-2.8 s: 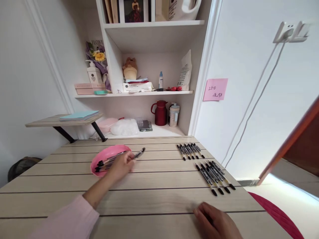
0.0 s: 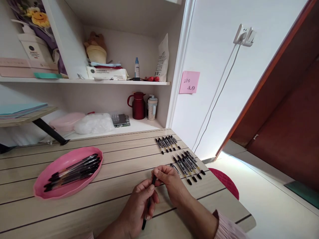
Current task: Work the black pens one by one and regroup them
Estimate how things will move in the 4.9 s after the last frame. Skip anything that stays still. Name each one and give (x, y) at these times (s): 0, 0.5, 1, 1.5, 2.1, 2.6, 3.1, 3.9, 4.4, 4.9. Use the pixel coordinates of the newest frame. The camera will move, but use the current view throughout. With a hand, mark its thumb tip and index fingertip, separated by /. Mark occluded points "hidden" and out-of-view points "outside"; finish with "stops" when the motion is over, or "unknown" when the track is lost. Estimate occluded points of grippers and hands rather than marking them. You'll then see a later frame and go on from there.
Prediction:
right hand: (154, 169)/(155, 177) (158, 169)/(155, 175) (157, 171)/(154, 175) (166, 162)/(162, 162) (187, 176)/(184, 177) (183, 178)/(181, 179) (184, 179)/(184, 180) (176, 170)/(180, 171) (178, 170)/(181, 172) (180, 169)/(182, 171)

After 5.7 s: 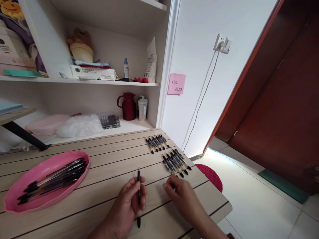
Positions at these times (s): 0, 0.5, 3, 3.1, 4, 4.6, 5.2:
black pen: (139, 197) (160, 170) (167, 173) stops
black pen: hidden hidden hidden (59, 170) (140, 190) (137, 197) (136, 198)
clear and black pen cap: hidden hidden hidden (76, 158) (145, 166) (149, 168) (144, 170)
left hand: (141, 183)/(145, 181) (138, 180)/(140, 171) unknown
right hand: (166, 187)/(168, 195) (168, 182)/(165, 185) (176, 194)/(175, 197) (176, 194)/(175, 198) (143, 164)/(139, 174) (148, 160)/(148, 165) (144, 162)/(143, 170)

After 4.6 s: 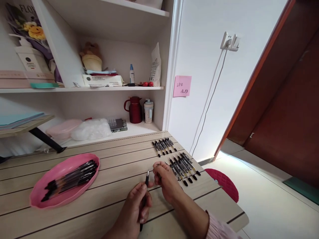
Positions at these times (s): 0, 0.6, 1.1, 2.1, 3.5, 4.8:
clear and black pen cap: (155, 173) (150, 174) (167, 163) (168, 174) stops
right hand: (155, 164)/(155, 169) (151, 166)/(150, 173) (167, 166)/(168, 161) (182, 188)/(187, 194) (188, 184)/(189, 187) (169, 179)/(171, 180)

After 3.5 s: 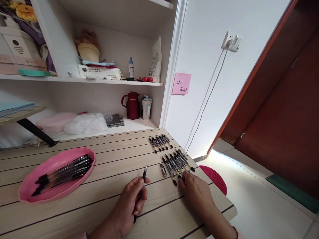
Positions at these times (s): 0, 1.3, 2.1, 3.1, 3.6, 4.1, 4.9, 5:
black pen: (140, 194) (140, 194) (141, 200) (140, 199) (140, 199) (141, 197) stops
left hand: (143, 180)/(149, 181) (145, 181)/(150, 181) (148, 182)/(150, 189) (146, 181)/(148, 189) (146, 181)/(148, 189) (146, 182)/(150, 187) stops
right hand: (183, 179)/(184, 182) (165, 174)/(167, 175) (146, 169)/(151, 176) (148, 171)/(148, 176) (150, 167)/(147, 175) (165, 164)/(166, 164) (174, 189)/(176, 194) (176, 189)/(176, 194)

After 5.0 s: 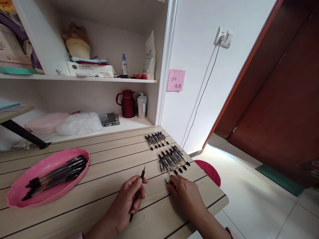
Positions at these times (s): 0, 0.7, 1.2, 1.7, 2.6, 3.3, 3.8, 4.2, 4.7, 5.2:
black pen: (138, 193) (138, 193) (137, 193) (137, 193) (136, 181) (161, 168) (161, 167) (163, 170) (163, 169) (162, 167)
left hand: (143, 179)/(146, 183) (143, 179)/(146, 183) (143, 179)/(146, 183) (143, 179)/(147, 183) (138, 177)/(138, 174) (137, 176)/(142, 171) (139, 176)/(144, 173) (162, 188)/(161, 173) (169, 184)/(163, 164) (169, 182)/(163, 162)
right hand: (171, 184)/(172, 189) (166, 178)/(168, 179) (166, 175)/(167, 178) (167, 174)/(168, 176) (147, 200)/(145, 202) (167, 178)/(165, 178) (169, 175)/(169, 179) (181, 181)/(180, 183) (176, 179)/(175, 182) (176, 178)/(175, 181)

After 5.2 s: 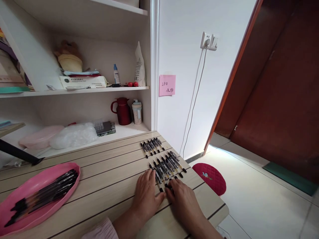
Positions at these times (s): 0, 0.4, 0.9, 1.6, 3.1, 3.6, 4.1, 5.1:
black pen: hidden hidden hidden hidden hidden hidden (52, 186) (118, 208)
left hand: (163, 194)/(157, 172) (162, 192)/(157, 171) (162, 191)/(157, 171) (161, 191)/(155, 170) (98, 171)/(98, 161) unknown
right hand: (170, 189)/(169, 192) (169, 187)/(169, 191) (171, 187)/(171, 192) (175, 184)/(176, 188) (160, 213)/(164, 220) (159, 213)/(163, 219) (159, 212)/(163, 220) (121, 177)/(119, 184)

